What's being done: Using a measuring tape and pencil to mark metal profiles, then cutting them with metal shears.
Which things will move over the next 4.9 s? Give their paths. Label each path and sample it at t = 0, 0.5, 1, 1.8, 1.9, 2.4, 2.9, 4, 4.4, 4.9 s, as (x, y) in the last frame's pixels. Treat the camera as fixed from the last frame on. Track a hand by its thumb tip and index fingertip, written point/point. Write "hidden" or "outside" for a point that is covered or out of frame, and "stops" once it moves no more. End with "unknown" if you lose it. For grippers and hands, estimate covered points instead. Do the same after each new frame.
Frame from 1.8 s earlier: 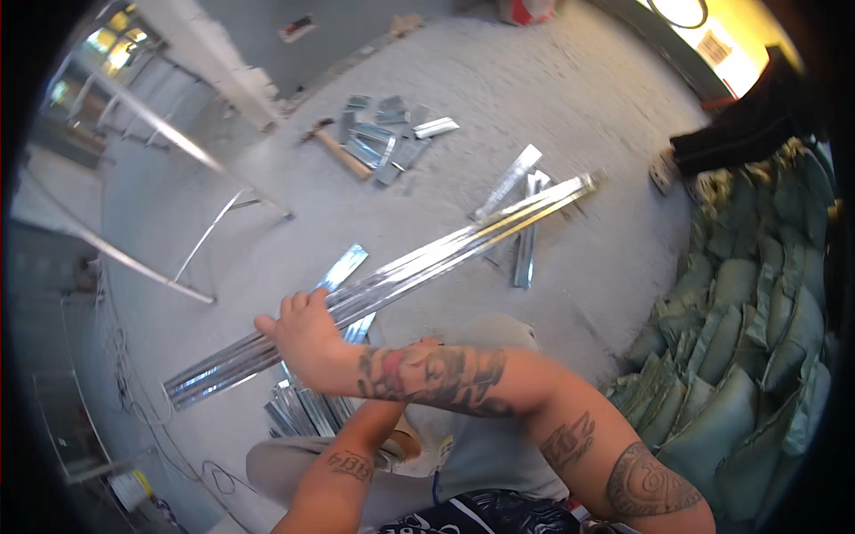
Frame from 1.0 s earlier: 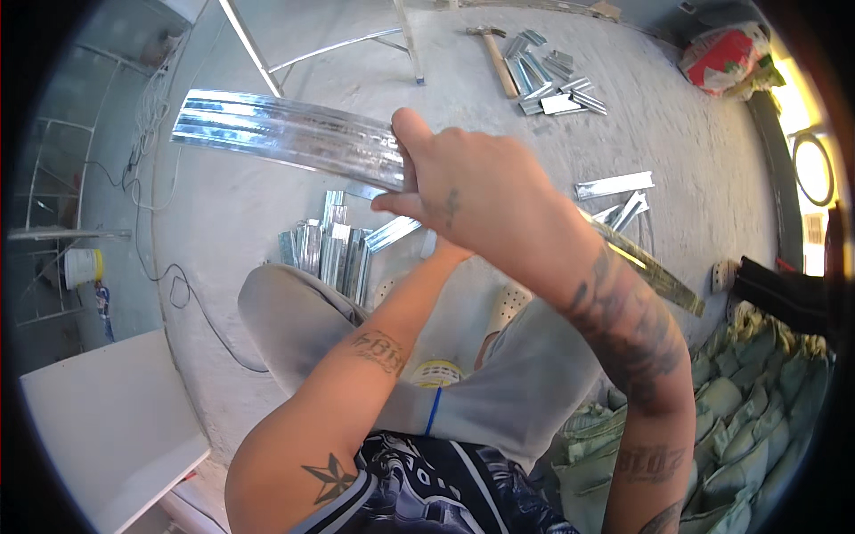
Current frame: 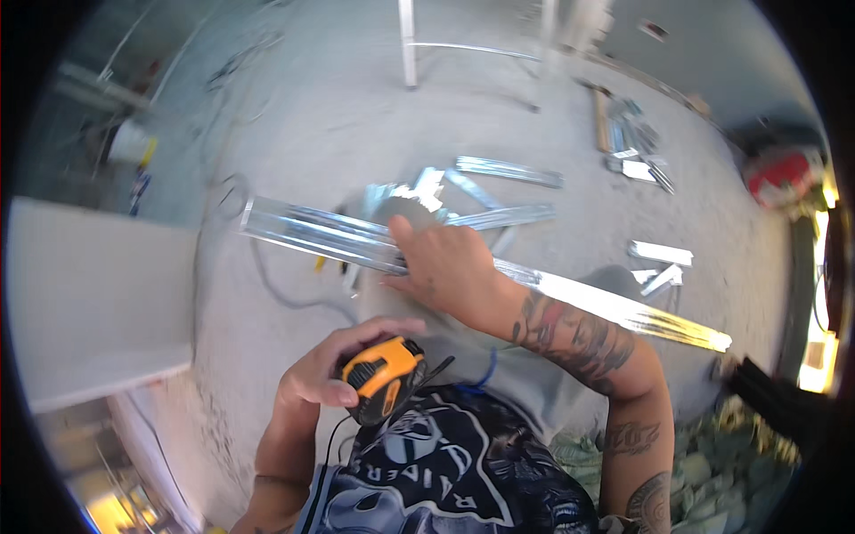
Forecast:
long metal profile: (518, 276) (418, 342) (394, 322) (445, 307) (462, 310) (513, 316) (504, 317) stops
orange and black tape measure: (385, 378) (293, 396) (389, 383) (633, 349) (641, 360) (636, 358) (631, 364) (629, 363) (629, 364) (640, 267)
yellow pencil: hidden hidden hidden hidden hidden (267, 329) (365, 308) (398, 306) (396, 306) (389, 278)
left hand: (373, 401)/(422, 325) (357, 357)/(343, 298) (328, 326)/(321, 311) (279, 243)/(284, 249) (287, 246)/(291, 251) (255, 304)/(256, 283) (380, 302)/(392, 301) (407, 304)/(405, 302) (406, 307)/(402, 304) (394, 281)/(405, 275)
right hand: (395, 282)/(410, 218) (363, 379)/(353, 309) (440, 366)/(430, 298) (628, 333)/(634, 310) (630, 333)/(633, 315) (626, 325)/(625, 324) (625, 326)/(626, 319) (627, 324)/(629, 316) (626, 325)/(628, 316) (625, 264)/(623, 255)

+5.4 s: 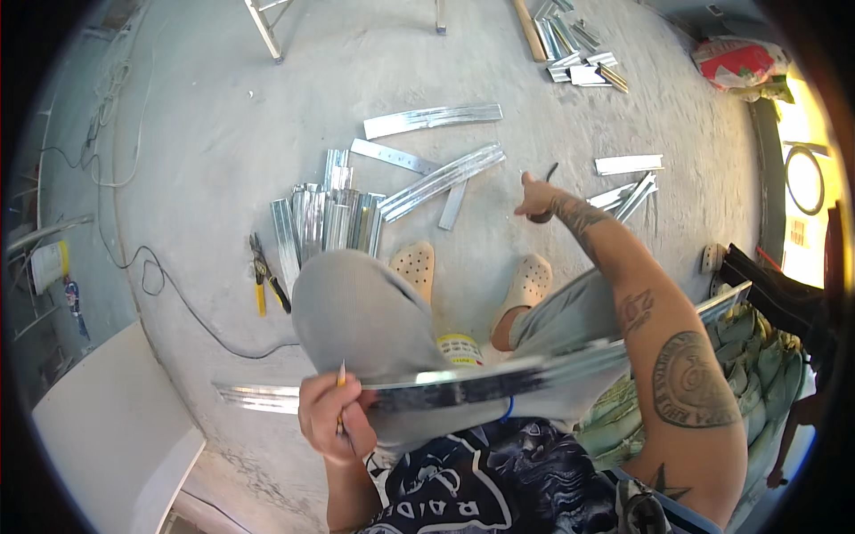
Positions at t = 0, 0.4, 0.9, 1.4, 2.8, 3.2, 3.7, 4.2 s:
long metal profile: (501, 380) (500, 371) (483, 368) (464, 373) (386, 372) (399, 373) (397, 374) (390, 377)
orange and black tape measure: (540, 212) (520, 217) stops
yellow pencil: (341, 390) (330, 361) (330, 371) (307, 371) (291, 503) (251, 519) (233, 522) (259, 490)
short metal profile: (442, 182) (435, 176) (477, 139) (494, 138) stops
steel try square: (417, 164) (417, 164) (417, 164) (421, 176) (345, 391) (353, 381) (356, 377) (353, 362)
left hand: (344, 402)/(347, 385) (343, 410)/(344, 391) (351, 412)/(350, 394) (363, 401)/(355, 394) (348, 400)/(349, 387) (283, 421)/(310, 407) (295, 413)/(289, 400) (296, 388)/(288, 377)
right hand: (517, 219)/(519, 178) (466, 186)/(453, 166) (508, 159)/(500, 135) (445, 209)/(463, 220) (394, 374)/(339, 358) (404, 364)/(350, 359) (405, 366)/(349, 360) (396, 368)/(340, 359)

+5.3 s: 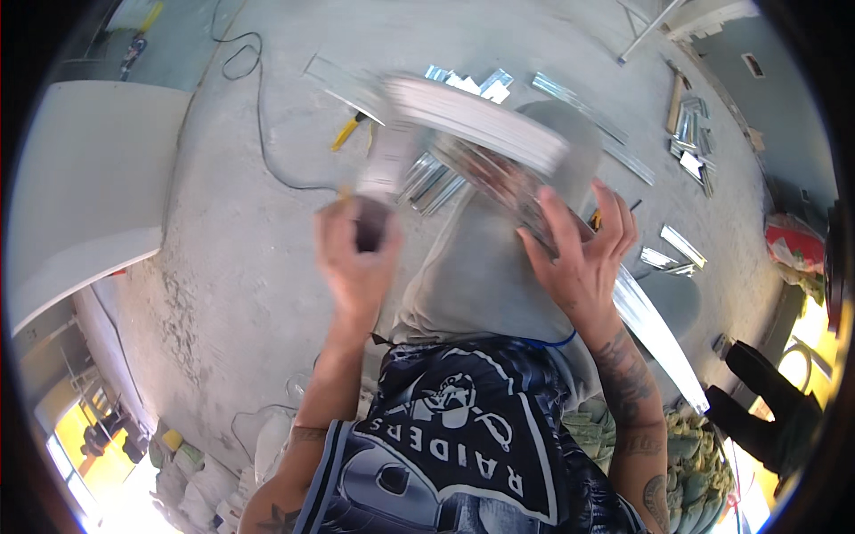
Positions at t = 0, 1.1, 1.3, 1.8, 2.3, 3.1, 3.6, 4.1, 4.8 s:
long metal profile: (534, 216) (616, 121) (593, 141) (627, 192) (646, 229) (630, 224) (614, 218) (605, 216) (651, 294)
yellow pencil: (345, 195) (535, 138) (535, 138) hidden hidden hidden hidden hidden hidden
steel try square: (401, 133) (615, 224) stops
yellow-handled metal shears: (353, 128) (362, 116) (360, 124) (347, 164) (452, 258) (482, 259) (479, 251) (480, 245) (305, 274)
left hand: (385, 221)/(358, 203) (385, 127)/(349, 118) (381, 153)/(348, 124) (353, 210)/(356, 185) (445, 332)/(445, 257) (465, 342)/(466, 253) (458, 319)/(461, 273) (475, 290)/(453, 286) (277, 338)/(272, 320)
right hand: (535, 229)/(540, 186) (670, 153)/(655, 138) (645, 162)/(639, 135) (606, 195)/(614, 179) (605, 222)/(616, 192) (596, 224)/(605, 192) (586, 227)/(599, 194) (578, 223)/(598, 211) (545, 240)/(590, 188)

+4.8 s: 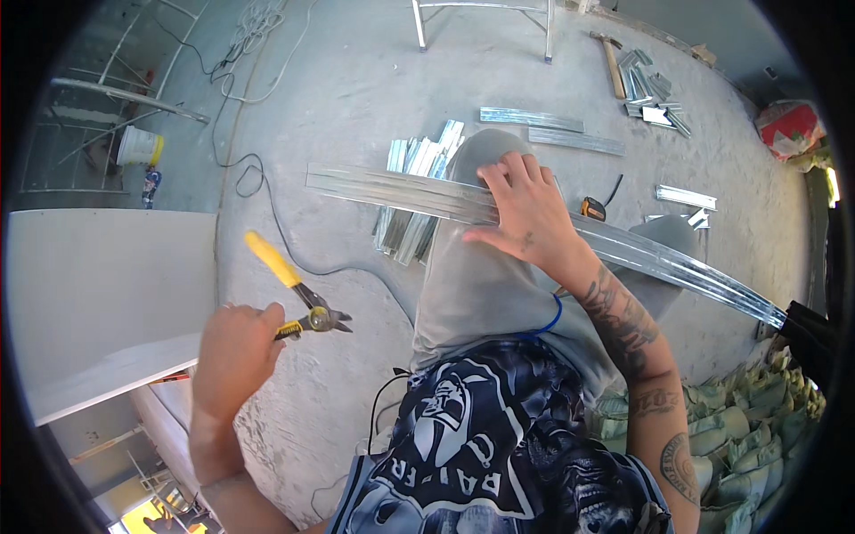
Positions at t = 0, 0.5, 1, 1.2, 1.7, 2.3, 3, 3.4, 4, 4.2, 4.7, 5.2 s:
long metal profile: (568, 230) (615, 257) (578, 250) (552, 260) (522, 272) (521, 274) (520, 275) (521, 279) (547, 217) (574, 225) (616, 198) (608, 159)
yellow-handled metal shears: (302, 302) (347, 185) (383, 119) (424, 130) (466, 157) (468, 173) (463, 180) (451, 180) (194, 211) (252, 154) (331, 142) (455, 288)
left hand: (284, 343)/(277, 328) (335, 283)/(232, 84) (351, 25)/outside (435, 5)/(461, 14) (492, 41)/(493, 66) (496, 66)/(490, 87) (496, 67)/(488, 86) (482, 72)/(475, 88) (140, 285)/(61, 124) (228, 188)/(129, 92) (243, 194)/(215, 145) (425, 315)/(412, 279)
right hand: (472, 231)/(490, 175) (336, 261)/(353, 135) (485, 240)/(493, 209) (483, 246)/(476, 230) (456, 268)/(476, 246) (456, 275)/(477, 255) (453, 279)/(469, 257) (453, 274)/(470, 251) (498, 209)/(517, 176) (505, 209)/(521, 175) (523, 186)/(560, 123) (547, 154)/(534, 53)

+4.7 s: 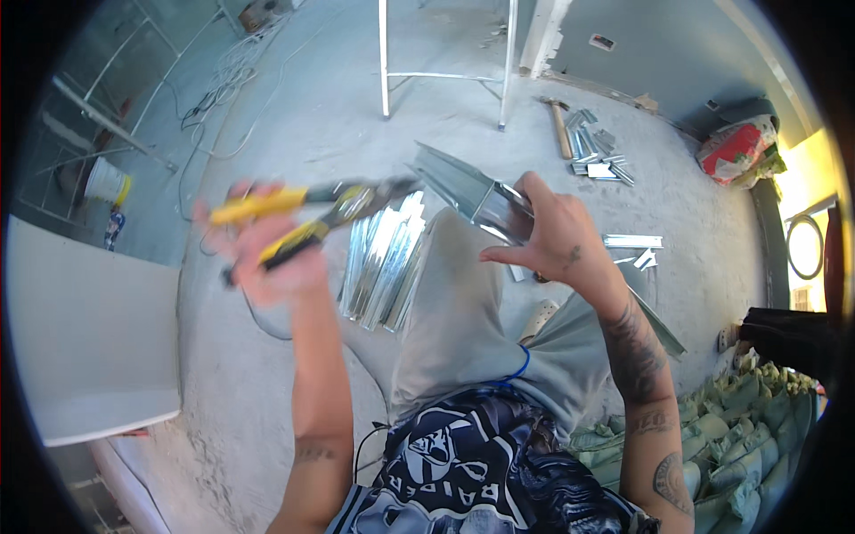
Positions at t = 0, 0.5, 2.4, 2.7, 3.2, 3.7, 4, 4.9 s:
long metal profile: (568, 254) (561, 228) (538, 304) (536, 312) (540, 317) (541, 320) (537, 327) (642, 194)
yellow-handled metal shears: (321, 214) (425, 348) (423, 367) (426, 355) (424, 354) (421, 345) (365, 346) (275, 250)
short metal channel piece: hidden hidden hidden hidden hidden hidden (417, 259) (314, 255)
left hand: (241, 257)/(208, 203) (399, 375)/(383, 342) (406, 419)/(408, 415) (406, 407)/(407, 399) (408, 402)/(408, 387) (414, 393)/(405, 390) (384, 378)/(380, 375) (303, 266)/(300, 265)
right hand: (489, 253)/(518, 195) (508, 223)/(497, 134) (482, 308)/(433, 237) (477, 316)/(428, 244) (476, 325)/(418, 258) (472, 325)/(423, 263) (467, 339)/(422, 282) (538, 172)/(518, 143)

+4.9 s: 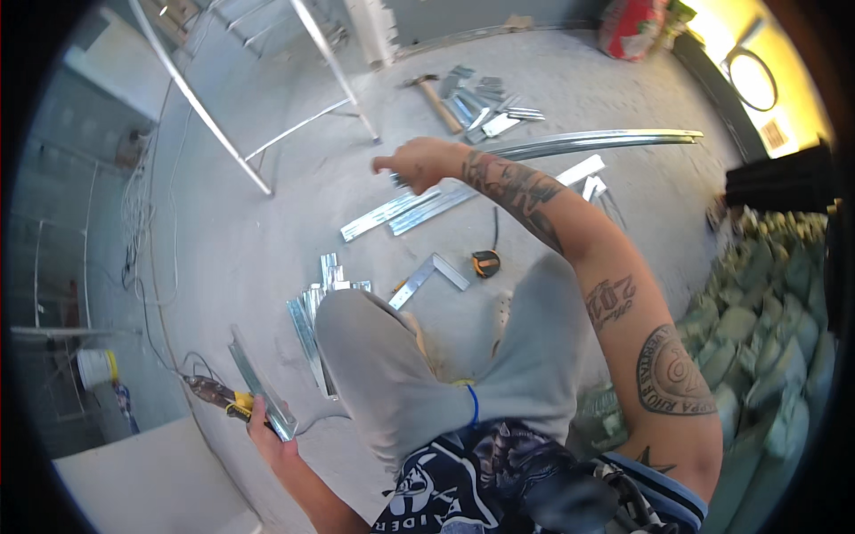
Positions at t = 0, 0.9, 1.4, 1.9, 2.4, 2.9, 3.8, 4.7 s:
long metal profile: (548, 146) outside hidden hidden hidden hidden hidden hidden
yellow-handled metal shears: (230, 399) (209, 392) (200, 388) (100, 256) (69, 166) (92, 63) hidden hidden
short metal channel piece: (261, 384) hidden hidden hidden (93, 165) (110, 54) hidden hidden
left hand: (256, 401)/(256, 397) (348, 480)/(347, 474) (232, 410)/(239, 411) (110, 276)/(114, 280) (73, 174)/(75, 178) (92, 68)/(92, 68) (146, 89)/(147, 94) (154, 59)/(154, 65)
right hand: (417, 188)/(380, 172) (185, 153)/(195, 144) unknown

